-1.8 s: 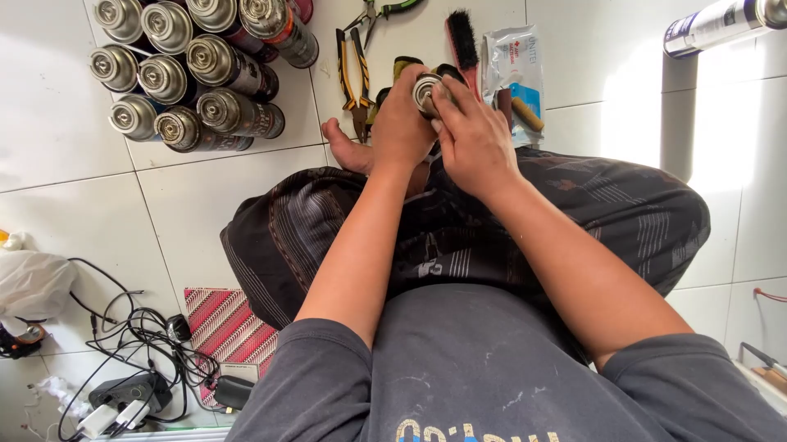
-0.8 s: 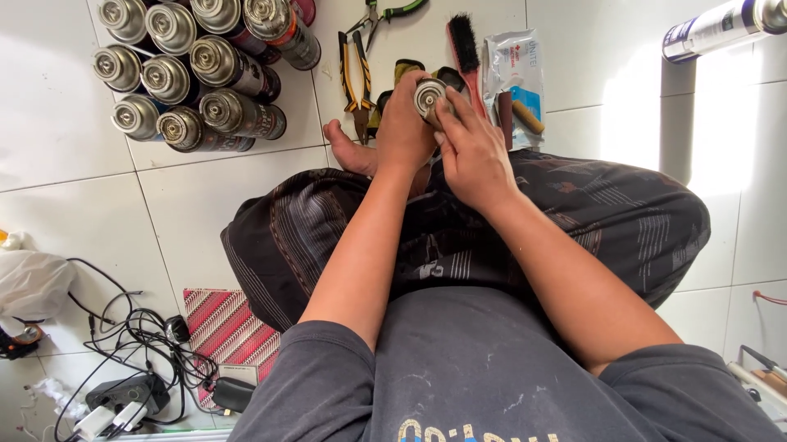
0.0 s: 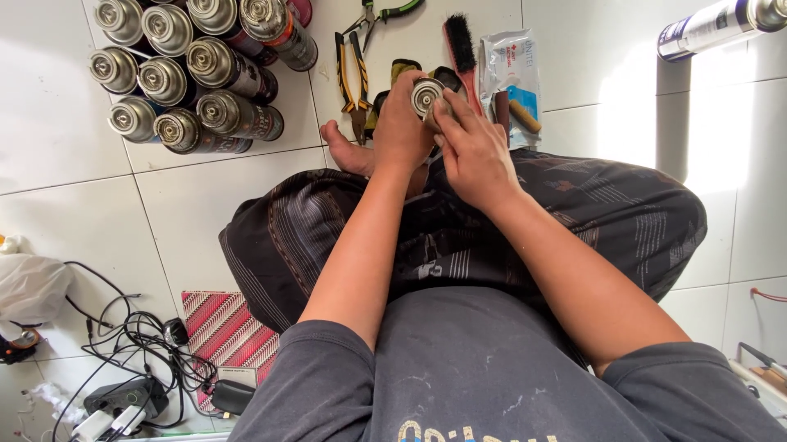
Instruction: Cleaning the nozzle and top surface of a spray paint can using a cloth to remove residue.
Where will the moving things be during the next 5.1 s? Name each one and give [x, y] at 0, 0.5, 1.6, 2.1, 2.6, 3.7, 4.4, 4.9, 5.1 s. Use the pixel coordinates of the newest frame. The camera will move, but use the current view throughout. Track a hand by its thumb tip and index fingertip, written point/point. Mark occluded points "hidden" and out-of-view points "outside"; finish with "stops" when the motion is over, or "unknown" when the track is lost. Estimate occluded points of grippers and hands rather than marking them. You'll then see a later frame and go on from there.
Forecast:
folded brown sandpaper piece: [433, 118] hidden [472, 115] [447, 110] hidden [430, 112] hidden hidden hidden
left hand: [434, 103]/[426, 79] [433, 106]/[425, 81] [454, 112]/[426, 82] [438, 119]/[425, 80] [436, 107]/[426, 81] [430, 110]/[425, 80] [436, 112]/[428, 79] [420, 110]/[428, 81] [418, 110]/[429, 83]
right hand: [441, 138]/[434, 103] [442, 129]/[433, 97] [469, 128]/[469, 99] [446, 126]/[439, 96] [442, 122]/[435, 93] [442, 125]/[435, 99] [440, 115]/[433, 89] [429, 122]/[418, 106] [430, 134]/[415, 109]

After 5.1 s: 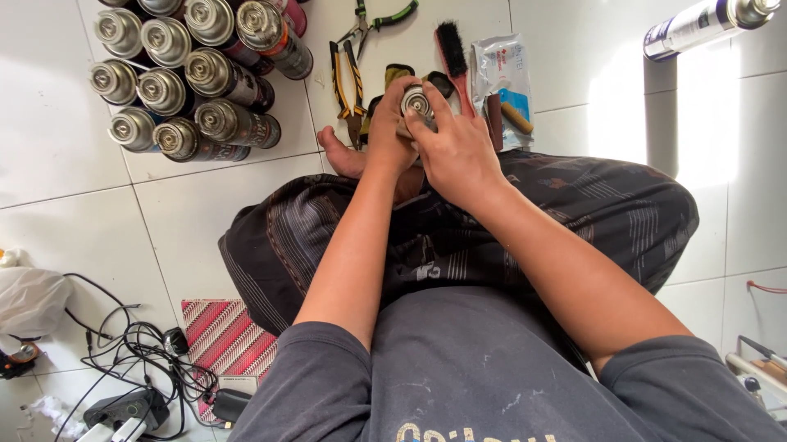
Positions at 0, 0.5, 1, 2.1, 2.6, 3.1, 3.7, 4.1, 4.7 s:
spray can with silver top and magenta label: [418, 104] [422, 107] [423, 117] stops
folded brown sandpaper piece: hidden [513, 61] [510, 85] [502, 85] stops
small thin cleaning stick: hidden hidden hidden [447, 122] [423, 111] [425, 121] [428, 132] [427, 133] hidden
left hand: [414, 114]/[424, 88] [449, 120]/[425, 90] [448, 127]/[424, 97] [444, 132]/[420, 101] [441, 139]/[421, 100] stops
right hand: [426, 137]/[410, 113] [511, 65]/[516, 59] [515, 109]/[517, 108] [461, 136]/[454, 120] [438, 125]/[429, 110] [432, 116]/[420, 114] [444, 136]/[444, 142] [442, 137]/[436, 133] [439, 119]/[430, 114]

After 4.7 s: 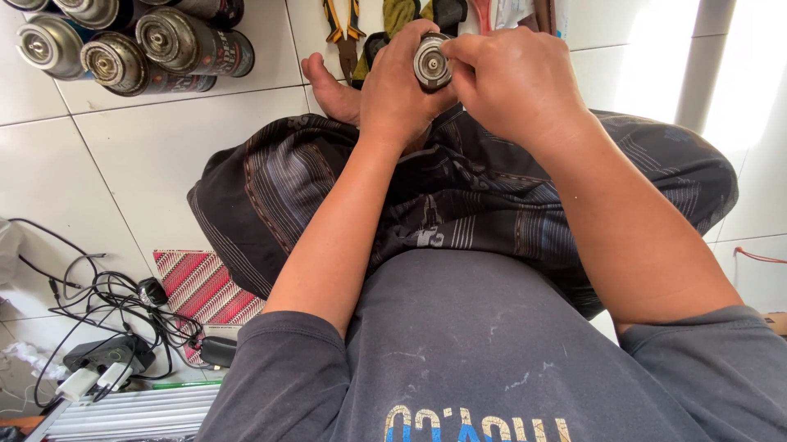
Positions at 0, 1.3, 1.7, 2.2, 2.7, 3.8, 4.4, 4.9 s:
small thin cleaning stick: hidden hidden hidden hidden hidden hidden [445, 80] [523, 49]
left hand: [457, 86]/[435, 37] [426, 89]/[437, 31] [432, 88]/[438, 32] [431, 81]/[436, 34] [432, 83]/[437, 34] [440, 88]/[436, 31] [454, 91]/[439, 34] [461, 82]/[437, 34]
right hand: [460, 60]/[446, 51] [454, 82]/[457, 97] [450, 87]/[436, 82] [448, 77]/[448, 91] [454, 79]/[451, 91] [452, 64]/[446, 73] [464, 85]/[459, 83] [464, 61]/[458, 56]

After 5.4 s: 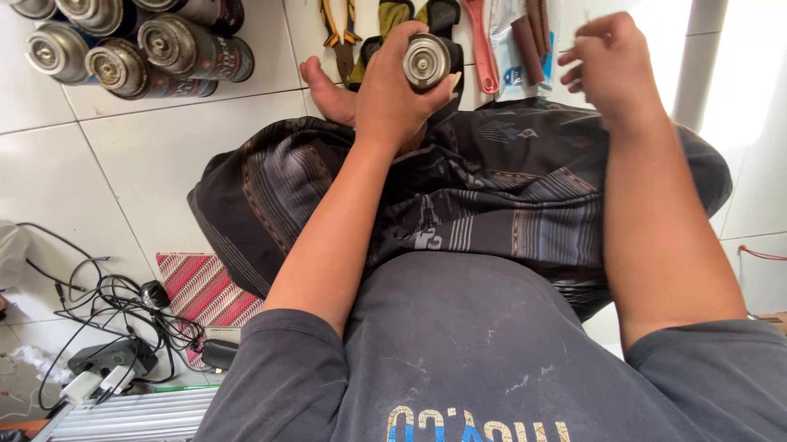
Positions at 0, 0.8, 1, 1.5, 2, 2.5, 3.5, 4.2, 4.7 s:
spray can with silver top and magenta label: [427, 61] [405, 64] [388, 51] [407, 53] [409, 63] [409, 53] [408, 56] [414, 66] [414, 64]
dark grey and olive cloth: [421, 14] [449, 38] [470, 45] [533, 47] [424, 22] [455, 49] [451, 52] [476, 84] [477, 81]
left hand: [452, 79]/[428, 36] [437, 75]/[404, 36] [419, 59]/[378, 20] [438, 61]/[403, 22] [435, 64]/[414, 18] [412, 72]/[414, 24] [432, 80]/[412, 24] [438, 76]/[420, 23] [439, 74]/[406, 11]
right hand: [586, 47]/[583, 38] [485, 24]/[488, 37] outside/[520, 14] outside [424, 59]/[410, 14] [439, 107]/[414, 75] [460, 111]/[428, 74] [414, 46]/[394, 56] [415, 40]/[413, 40]

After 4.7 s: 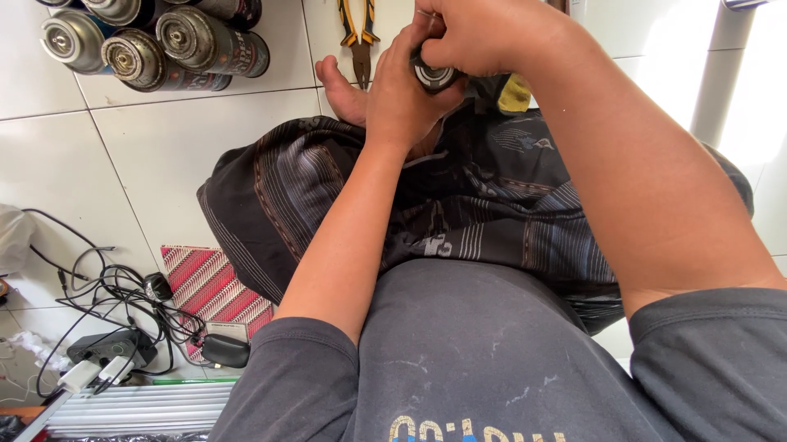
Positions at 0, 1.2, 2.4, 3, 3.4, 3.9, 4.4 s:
dark grey and olive cloth: [499, 92] [498, 61] [485, 96] [493, 102] [494, 102] [449, 43] [452, 45]
left hand: [459, 82]/[430, 17] [464, 79]/[438, 35] [461, 82]/[433, 49] [458, 86]/[427, 55] [459, 84]/[433, 45] [457, 84]/[428, 30] [438, 80]/[428, 27]
right hand: [438, 48]/[435, 47] [524, 29]/[523, 23] [439, 47]/[431, 50] [435, 54]/[420, 62] [448, 39]/[434, 47] [463, 76]/[450, 74] [441, 85]/[432, 84]

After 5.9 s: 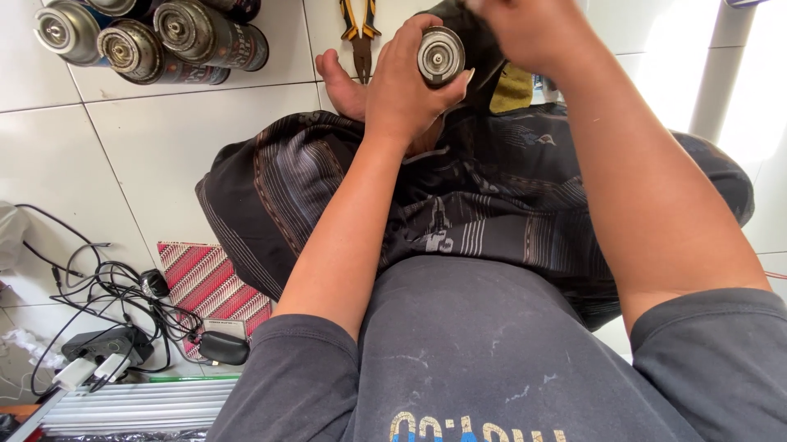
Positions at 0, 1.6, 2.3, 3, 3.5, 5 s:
spray can with silver top and magenta label: [440, 56] [328, 11] [386, 29] [391, 34] [425, 23] [450, 53]
dark grey and olive cloth: [492, 71] [421, 56] [432, 58] [435, 54] [478, 48] [478, 48]
red-handled brush with black bristles: [519, 26] [519, 26] [519, 26] [519, 26] [525, 37] [553, 3]
left hand: [465, 78]/[435, 28] outside [423, 35]/outside [430, 41]/[389, 18] [464, 27]/outside [475, 74]/[453, 24]
right hand: [474, 5]/[488, 19] [464, 86]/[462, 75] [450, 92]/[436, 76] [435, 106]/[435, 90] [500, 58]/[503, 51] [538, 75]/[546, 33]

